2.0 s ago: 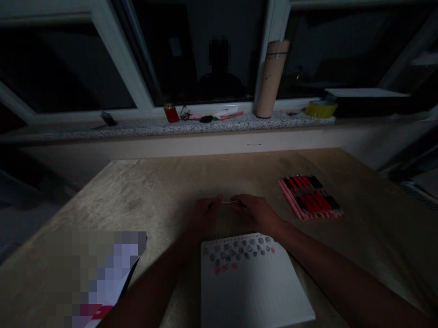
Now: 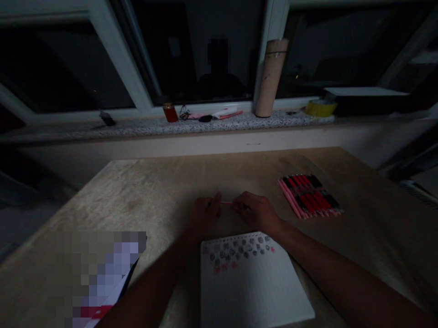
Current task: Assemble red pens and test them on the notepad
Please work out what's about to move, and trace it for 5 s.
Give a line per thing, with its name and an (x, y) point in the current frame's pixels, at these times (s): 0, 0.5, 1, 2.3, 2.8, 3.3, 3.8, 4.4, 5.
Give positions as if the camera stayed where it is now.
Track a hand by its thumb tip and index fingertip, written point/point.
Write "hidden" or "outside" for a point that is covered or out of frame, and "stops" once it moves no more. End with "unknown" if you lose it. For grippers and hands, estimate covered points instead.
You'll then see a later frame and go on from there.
red pen section with ink refill: (222, 202) (220, 198) (220, 196) (223, 194) (224, 194) (227, 203) (228, 205) (227, 205) (205, 203)
left hand: (221, 195)/(218, 215) (226, 199)/(224, 205) (225, 197)/(228, 200) (221, 193)/(226, 194) (230, 198)/(231, 205) (229, 209)/(229, 212) (228, 209)/(229, 214) (228, 211)/(229, 216) (206, 212)/(200, 212)
right hand: (236, 208)/(233, 206) (237, 208)/(235, 203) (236, 205)/(235, 207) (235, 200)/(236, 214) (238, 196)/(242, 214) (232, 206)/(236, 213) (231, 211)/(232, 211) (231, 208)/(231, 210) (244, 207)/(243, 212)

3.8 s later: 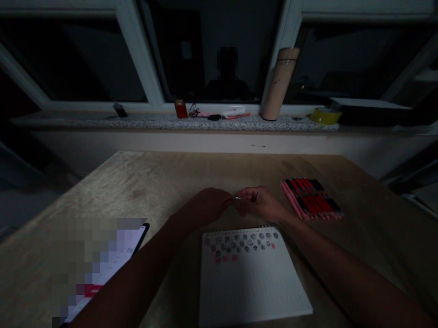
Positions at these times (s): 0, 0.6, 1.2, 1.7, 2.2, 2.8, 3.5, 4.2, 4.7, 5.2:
red pen barrel: (246, 198) (248, 197) (246, 198) (241, 195) (243, 185) (247, 184) (242, 192) (241, 198) (238, 203) (241, 194)
red pen section with ink refill: (231, 199) (230, 198) (208, 196) (224, 196) (225, 195) (225, 195) (225, 197) (228, 203) (231, 209) (231, 202)
left hand: (232, 202)/(232, 207) (232, 204)/(232, 209) (209, 205)/(203, 205) (231, 203)/(223, 207) (234, 199)/(224, 206) (233, 199)/(222, 206) (231, 201)/(223, 207) (233, 207)/(228, 208) (235, 212)/(234, 207) (241, 208)/(235, 209)
right hand: (236, 203)/(236, 204) (236, 200)/(235, 203) (246, 204)/(245, 209) (234, 198)/(230, 198) (250, 183)/(245, 180) (247, 184)/(242, 175) (247, 196)/(236, 186) (246, 204)/(233, 200) (241, 211)/(228, 203) (240, 196)/(237, 194)

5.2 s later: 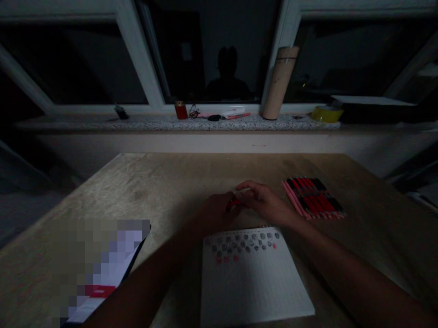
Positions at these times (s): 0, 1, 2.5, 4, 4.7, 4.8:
red pen section with ink refill: (231, 202) (226, 194) (230, 202) (233, 208) stops
left hand: (242, 208)/(235, 209) (232, 195)/(232, 201) (234, 205)/(233, 210) (236, 212)/(235, 214) stops
right hand: (240, 196)/(237, 194) (237, 217)/(234, 217) (240, 201)/(235, 201) (236, 198)/(246, 216) stops

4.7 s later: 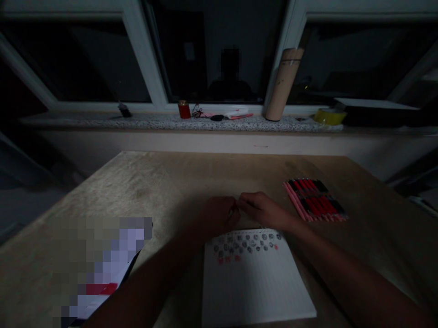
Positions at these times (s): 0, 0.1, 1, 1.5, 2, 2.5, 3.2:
red pen barrel: (243, 201) (243, 201) (246, 194) (245, 195) (244, 194) (244, 194) (229, 187)
red pen section with ink refill: (233, 208) (234, 208) (233, 200) (232, 200) (230, 199) (232, 200) (231, 206)
left hand: (237, 210)/(234, 214) (236, 210)/(234, 213) (236, 202)/(234, 203) (237, 202)/(236, 203) (238, 203)/(235, 200) (237, 202)/(237, 202) (230, 188)/(231, 192)
right hand: (237, 204)/(247, 215) (237, 201)/(248, 215) (250, 186)/(261, 200) (250, 187)/(261, 201) (248, 187)/(260, 201) (249, 186)/(258, 200) (238, 212)/(232, 200)

